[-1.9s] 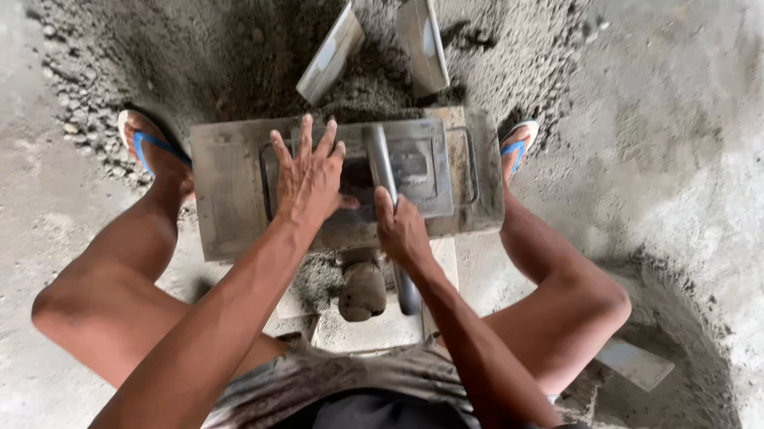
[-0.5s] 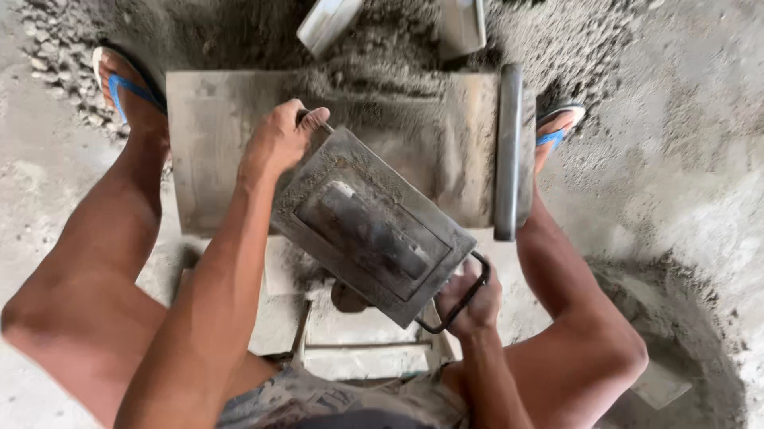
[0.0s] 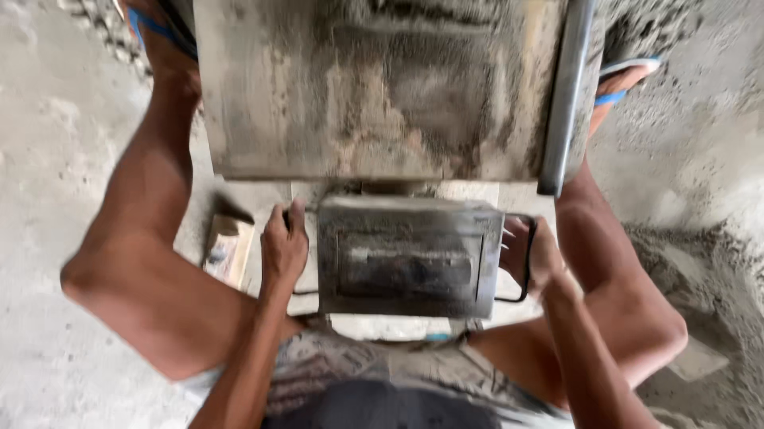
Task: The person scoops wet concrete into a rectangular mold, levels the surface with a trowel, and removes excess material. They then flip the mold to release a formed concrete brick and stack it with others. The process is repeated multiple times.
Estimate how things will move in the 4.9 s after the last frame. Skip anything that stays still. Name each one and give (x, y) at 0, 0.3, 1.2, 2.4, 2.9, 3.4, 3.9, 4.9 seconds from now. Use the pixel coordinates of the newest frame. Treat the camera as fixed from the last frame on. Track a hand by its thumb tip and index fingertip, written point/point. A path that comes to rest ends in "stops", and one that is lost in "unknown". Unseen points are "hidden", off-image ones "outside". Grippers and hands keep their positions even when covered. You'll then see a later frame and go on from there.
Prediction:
rectangular metal mold with handles: (408, 257) (403, 258) (377, 221) (377, 221) (377, 221) (377, 221) (377, 221) hidden
metal mold lid: (408, 267) (405, 269) (404, 253) (228, 84) (236, 96) (236, 96) (236, 96) hidden
concrete brick: hidden hidden hidden (383, 251) (383, 251) (399, 251) (258, 134) hidden
left hand: (291, 206)/(299, 232) (291, 209)/(298, 237) (391, 236)/(377, 231) (252, 90)/(210, 82) (267, 165)/(275, 161) (301, 217)/(334, 225) (79, 102)/(180, 93) unknown
right hand: (519, 222)/(495, 226) (530, 227)/(517, 244) (513, 249)/(499, 230) (233, 53)/(211, 15) (453, 159)/(459, 141) (465, 219)/(442, 212) (386, 37)/(347, 80) unknown

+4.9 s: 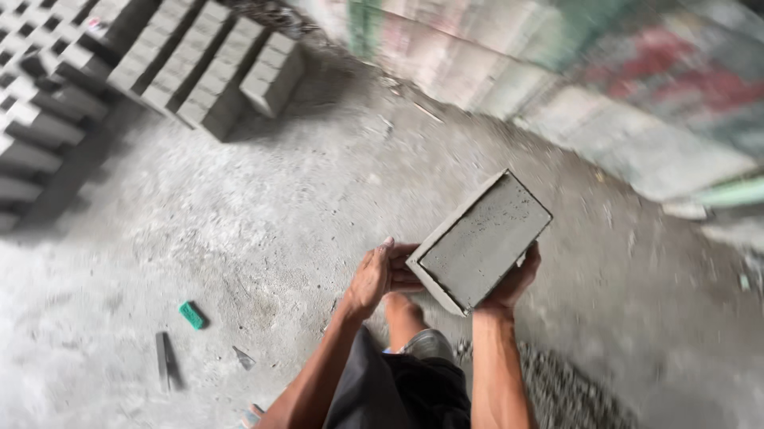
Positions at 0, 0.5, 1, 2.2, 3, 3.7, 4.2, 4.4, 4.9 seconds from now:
concrete brick: (481, 242) (222, 70) outside (260, 126) (258, 119) (258, 116) (258, 116) hidden hidden
black rectangular plate: hidden hidden hidden hidden (257, 145) (211, 119) (317, 248) (343, 344) outside
left hand: (392, 243)/(423, 253) (156, 65)/(183, 68) outside (245, 100)/(252, 110) (240, 110)/(244, 120) (210, 82)/(222, 93) (285, 200)/(286, 204) (339, 295)/(334, 292) outside
right hand: (533, 241)/(511, 222) (248, 36)/(244, 48) (181, 8)/(182, 20) (282, 147)/(288, 145) (269, 128)/(269, 129) (224, 81)/(246, 97) (312, 264)/(327, 275) (338, 378)/(348, 388) outside

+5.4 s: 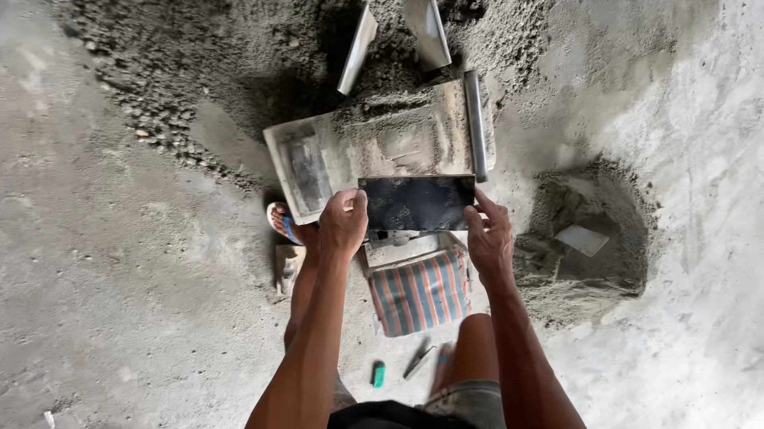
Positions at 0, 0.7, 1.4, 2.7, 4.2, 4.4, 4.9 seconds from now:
rectangular metal mold with handles: (400, 245) (400, 245) (400, 245) (400, 245) (424, 207) (415, 163) (406, 153)
black rectangular plate: (417, 203) (406, 153) stops
left hand: (367, 198)/(360, 197) (387, 154)/(373, 154) (381, 266)/(377, 279) (400, 191)/(397, 185) (357, 210)/(363, 218) (347, 167)/(353, 174) (341, 139)/(332, 137)
right hand: (472, 216)/(479, 197) (450, 149)/(450, 135) (467, 255)/(459, 247) (433, 176)/(431, 181) (492, 178)/(478, 174) (484, 140)/(474, 137) (476, 126)/(474, 119)

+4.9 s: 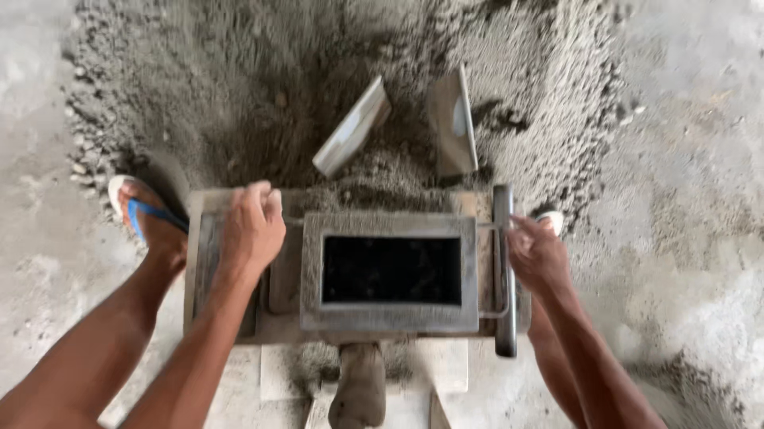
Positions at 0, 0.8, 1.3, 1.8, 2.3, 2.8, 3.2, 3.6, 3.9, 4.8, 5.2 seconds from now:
metal scraper blade: (352, 126) (401, 12) (299, 103) (329, 89) (337, 55) (368, 124) (392, 149) (380, 157) (314, 116) (332, 195) (381, 207)
metal scraper blade: (452, 123) (496, 69) (446, 113) (430, 105) (489, 90) (489, 126) (423, 199) (430, 238) (400, 162) (422, 214) (441, 318)
left hand: (274, 200)/(269, 198) (378, 27)/(378, 36) (296, 116)/(285, 127) (330, 114)/(330, 113) (340, 103)/(336, 96) (351, 176)/(353, 158) (376, 192)/(355, 189) (354, 187)/(383, 185) (309, 156)/(298, 146) (332, 264)/(318, 237) (344, 245)/(367, 221)
right hand: (505, 240)/(504, 230) (505, 88)/(504, 92) (457, 111)/(457, 135) (430, 115)/(423, 133) (480, 132)/(471, 133) (503, 179)/(484, 192) (481, 230)/(449, 215) (486, 257)/(475, 245) (422, 157)/(425, 162) (471, 251)/(448, 234) (493, 348)/(459, 327)

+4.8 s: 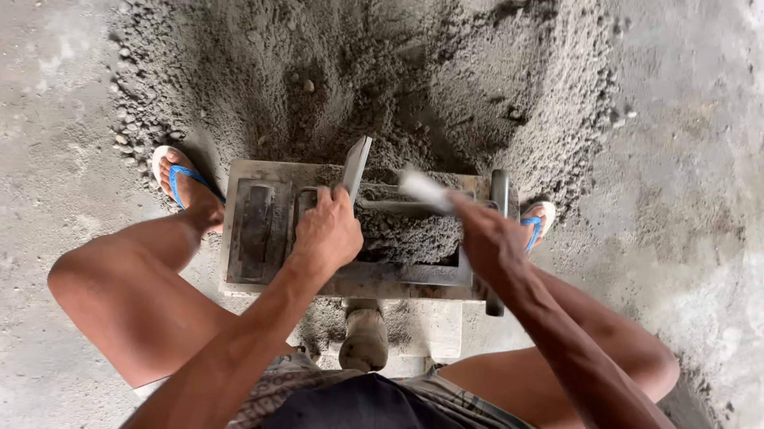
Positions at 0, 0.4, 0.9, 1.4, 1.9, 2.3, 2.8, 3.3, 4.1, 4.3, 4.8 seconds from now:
metal scraper blade: (355, 173) (395, 185) (387, 148) (375, 180) (405, 212) (287, 205) (388, 101) (375, 109) stops
metal scraper blade: (430, 193) (441, 278) (439, 220) (435, 197) (399, 247) (515, 243) (455, 112) stops
wooden tamper block: hidden hidden hidden (236, 325) (236, 325) hidden hidden hidden (151, 364) (176, 362) (9, 259)
left hand: (353, 228)/(342, 206) (366, 211)/(385, 194) (357, 192)/(370, 167) (380, 250)/(367, 224) (367, 223)/(401, 216) (293, 225)/(287, 233) (382, 117)/(367, 111) (313, 197)/(313, 196) (167, 326)/(151, 315) (207, 361)/(186, 343) (44, 249)/(4, 214)
right hand: (469, 220)/(451, 206) (482, 294)/(456, 276) (483, 240)/(469, 227) (454, 247)/(450, 219) (448, 254)/(437, 255) (509, 260)/(506, 275) (470, 128)/(480, 121) (490, 235)/(490, 237) (109, 312)/(110, 309) (144, 336)/(154, 337) (126, 181)/(113, 156)

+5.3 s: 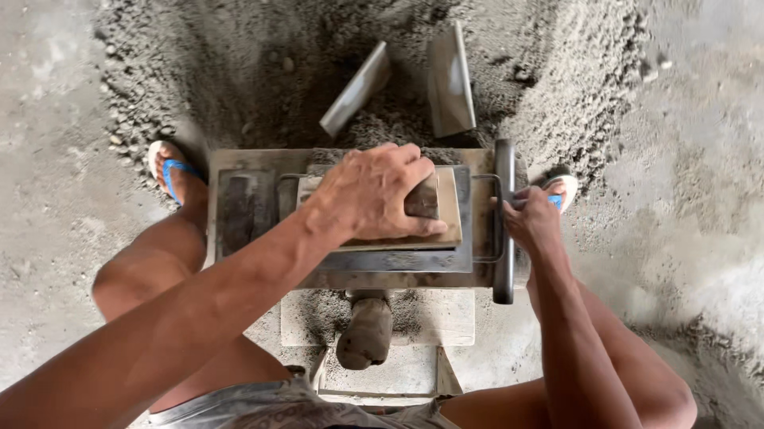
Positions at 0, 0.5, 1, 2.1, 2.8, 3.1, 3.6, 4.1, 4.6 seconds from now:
steel pipe: (504, 222) (506, 219) (494, 208) (439, 264) (432, 254) (424, 249) (514, 273) (482, 234) (482, 234)
wooden tamper block: (384, 207) (413, 209) (414, 232) (384, 227) (397, 227) (390, 223) (406, 219) (397, 225) (57, 222)
left hand: (442, 237)/(418, 194) (467, 242)/(445, 204) (441, 262)/(429, 190) (363, 274)/(357, 199) (360, 265)/(360, 196) (362, 262)/(357, 192) (424, 254)/(418, 205) (421, 251)/(412, 214) (157, 205)/(121, 162)
right hand: (491, 212)/(504, 208) (508, 207)/(522, 212) (506, 224)/(518, 233) (416, 243)/(403, 282) (426, 266)/(426, 277) (425, 257)/(416, 273) (521, 237)/(505, 264) (462, 260)/(461, 217) (146, 201)/(135, 158)

